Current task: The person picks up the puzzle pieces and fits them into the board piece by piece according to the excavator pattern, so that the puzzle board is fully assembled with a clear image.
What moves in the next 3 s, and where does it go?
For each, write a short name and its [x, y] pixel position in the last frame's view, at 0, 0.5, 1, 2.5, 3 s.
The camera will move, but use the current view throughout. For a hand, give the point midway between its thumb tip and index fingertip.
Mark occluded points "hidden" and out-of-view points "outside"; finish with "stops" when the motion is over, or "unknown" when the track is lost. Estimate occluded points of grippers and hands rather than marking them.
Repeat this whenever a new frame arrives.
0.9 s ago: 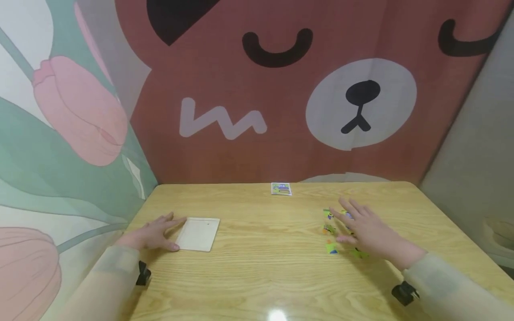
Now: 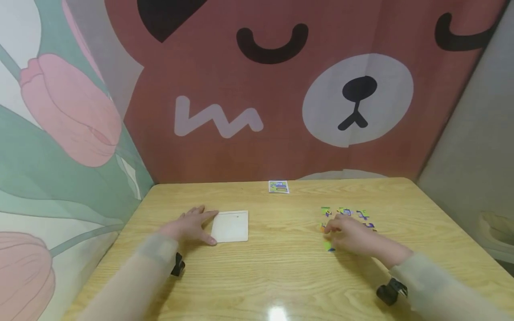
white square puzzle board: [230, 226] [269, 229] stops
green and blue corner puzzle piece: [329, 246] [329, 245] [308, 242] [260, 237] [260, 237]
left hand: [219, 227] [257, 229] unknown
right hand: [329, 240] [329, 246] [309, 234] [262, 234] [262, 233]

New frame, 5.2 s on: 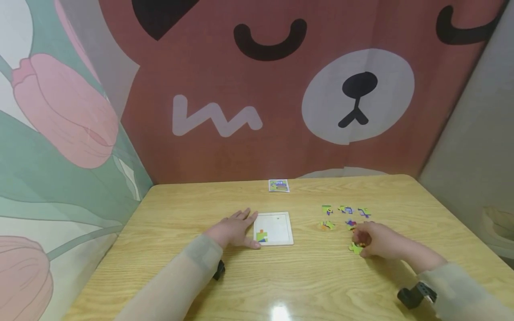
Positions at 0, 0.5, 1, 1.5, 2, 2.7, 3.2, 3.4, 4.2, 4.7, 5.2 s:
green edge puzzle piece: [357, 248] [343, 248] [308, 237] [279, 233] [272, 236] stops
right hand: [362, 251] [346, 245] [310, 233] [281, 228] [275, 232] [274, 235] [273, 237] [271, 238] [280, 223] [359, 221] [396, 244]

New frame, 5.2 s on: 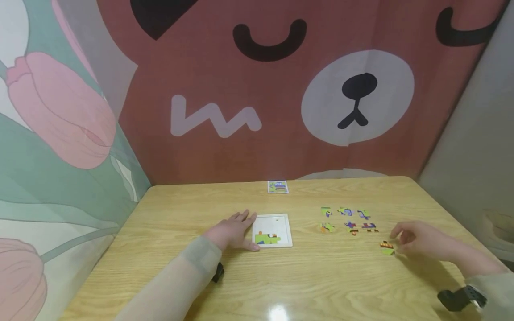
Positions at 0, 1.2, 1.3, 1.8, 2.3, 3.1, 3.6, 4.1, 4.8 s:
green and red corner puzzle piece: [387, 248] [385, 246] [385, 246] [386, 249] [383, 247] [334, 234] [299, 231] [284, 234] [282, 238]
right hand: [396, 246] [387, 249] [388, 250] [387, 250] [385, 246] [335, 227] [301, 224] [286, 227] [284, 231]

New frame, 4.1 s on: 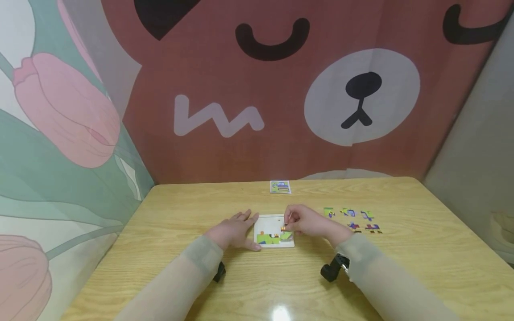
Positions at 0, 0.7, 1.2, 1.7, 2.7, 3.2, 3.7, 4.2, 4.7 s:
green and orange puzzle piece: [330, 228] [330, 228] [330, 228] [330, 228] [330, 228] [330, 228] [328, 227] [325, 228] [309, 225]
right hand: [287, 227] [285, 232] [285, 235] [286, 235] [331, 224] [333, 230] [334, 230] [330, 226] [314, 219]

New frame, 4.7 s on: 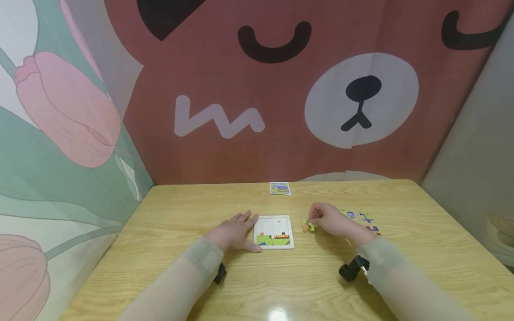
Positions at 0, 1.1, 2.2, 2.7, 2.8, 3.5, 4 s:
green and orange puzzle piece: [309, 226] [266, 229] [263, 231] stops
right hand: [313, 220] [270, 224] [266, 228] stops

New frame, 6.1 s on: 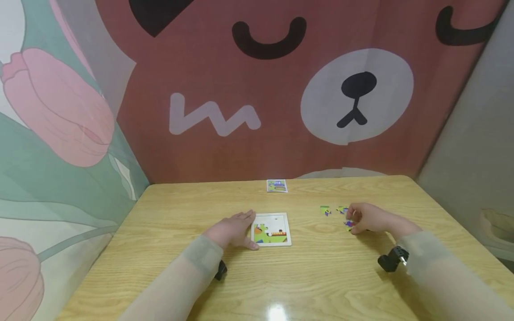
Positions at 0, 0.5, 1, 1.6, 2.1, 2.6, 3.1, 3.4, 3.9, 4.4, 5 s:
purple and red puzzle piece: [350, 226] [349, 224] [332, 220] [289, 218] [272, 224] stops
right hand: [352, 227] [350, 219] [333, 211] [291, 209] [272, 216] [270, 220] [271, 225] [271, 226] [269, 228] [293, 215] [365, 217]

